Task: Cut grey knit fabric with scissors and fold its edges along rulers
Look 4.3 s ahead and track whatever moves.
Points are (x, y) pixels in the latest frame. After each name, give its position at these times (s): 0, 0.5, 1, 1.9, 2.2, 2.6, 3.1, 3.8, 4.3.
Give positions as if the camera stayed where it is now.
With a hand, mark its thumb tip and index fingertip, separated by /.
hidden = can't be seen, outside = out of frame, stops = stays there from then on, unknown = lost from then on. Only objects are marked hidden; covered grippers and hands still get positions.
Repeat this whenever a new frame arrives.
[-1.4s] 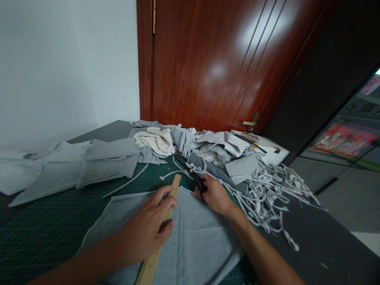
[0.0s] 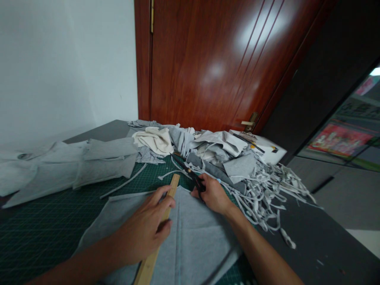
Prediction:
black tailor's scissors: (190, 171) (190, 171) (190, 171) (190, 172) (189, 172) (189, 167) (193, 144) (210, 98) (221, 93)
wooden ruler: (157, 232) (157, 232) (157, 233) (157, 233) (152, 234) (155, 185) (137, 191) (102, 202) (102, 202)
grey knit fabric piece: (176, 239) (176, 239) (176, 239) (176, 239) (176, 239) (172, 232) (170, 204) (174, 159) (175, 160)
left hand: (164, 219)/(175, 210) (164, 220)/(174, 210) (164, 220)/(175, 210) (165, 220)/(175, 211) (160, 221)/(174, 209) (143, 210)/(165, 195) (146, 178)/(151, 175) (181, 221)/(175, 193) (171, 185)/(173, 168)
right hand: (193, 193)/(195, 184) (193, 194)/(195, 185) (193, 193)/(194, 184) (193, 193)/(194, 183) (194, 193)/(193, 183) (195, 187)/(193, 176) (195, 165)/(197, 155) (198, 125)/(209, 117) (197, 118)/(215, 115)

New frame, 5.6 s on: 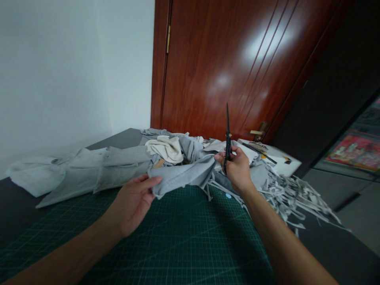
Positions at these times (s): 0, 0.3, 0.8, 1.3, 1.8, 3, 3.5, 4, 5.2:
black tailor's scissors: (229, 139) (226, 137) (221, 136) (213, 168) (184, 191) (177, 200) (177, 199) (178, 199) (181, 195)
grey knit fabric piece: (181, 175) (185, 182) (188, 186) (166, 142) (154, 131) (145, 138) (146, 143) (149, 145) (155, 152)
right hand: (213, 154)/(226, 150) (211, 154)/(224, 150) (209, 144)/(218, 146) (209, 176)/(204, 180) (172, 213)/(178, 206) (164, 231)/(167, 212) (161, 233)/(167, 211) (164, 232)/(169, 212) (166, 227)/(172, 208)

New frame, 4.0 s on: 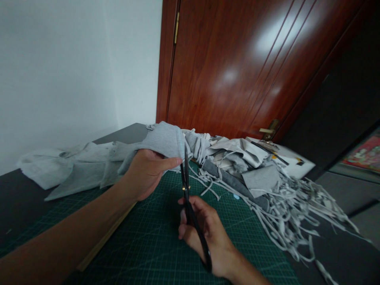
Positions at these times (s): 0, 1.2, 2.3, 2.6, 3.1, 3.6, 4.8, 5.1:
grey knit fabric piece: (161, 141) (167, 148) (166, 149) (166, 149) (164, 149) (164, 149) (168, 147) (167, 147)
left hand: (186, 162)/(183, 138) (189, 170)/(188, 144) (190, 171)/(187, 158) (190, 171)/(187, 160) (189, 170)/(184, 160) (185, 158)/(173, 161) (188, 168)/(186, 165) unknown
right hand: (173, 234)/(177, 213) (175, 229)/(181, 208) (179, 221)/(183, 210) (179, 220)/(184, 211) (176, 222)/(184, 213) (175, 224)/(183, 213) (179, 229)/(184, 212) (178, 228)/(184, 214)

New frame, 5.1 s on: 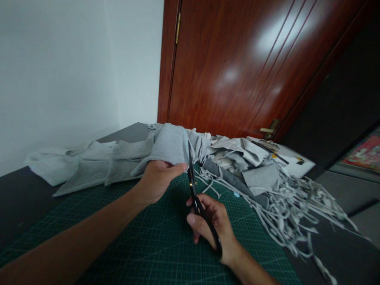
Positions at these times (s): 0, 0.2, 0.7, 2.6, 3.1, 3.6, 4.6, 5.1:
right hand: (181, 221)/(187, 209) (180, 222)/(187, 210) (185, 212)/(187, 211) (183, 215)/(191, 207) (181, 215)/(189, 208) (178, 221)/(187, 210) (185, 223)/(186, 211) (186, 218)/(187, 208)

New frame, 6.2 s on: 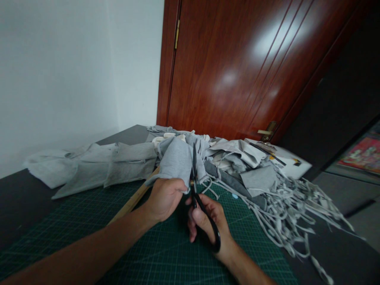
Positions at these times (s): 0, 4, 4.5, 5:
left hand: (186, 188)/(179, 192) (186, 198)/(182, 199) unknown

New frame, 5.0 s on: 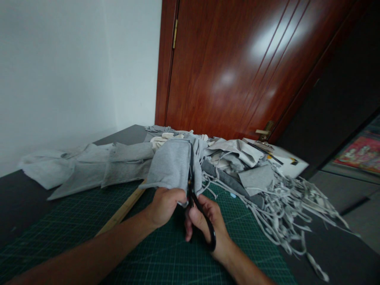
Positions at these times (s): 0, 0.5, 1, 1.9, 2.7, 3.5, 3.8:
left hand: (185, 199)/(184, 211) (186, 203)/(192, 214) (187, 204)/(190, 218) (186, 206)/(189, 223) (189, 207)/(191, 222) stops
right hand: (189, 211)/(186, 213) (190, 210)/(187, 213) (193, 210)/(187, 218) (200, 209)/(185, 214) (200, 205)/(188, 215) stops

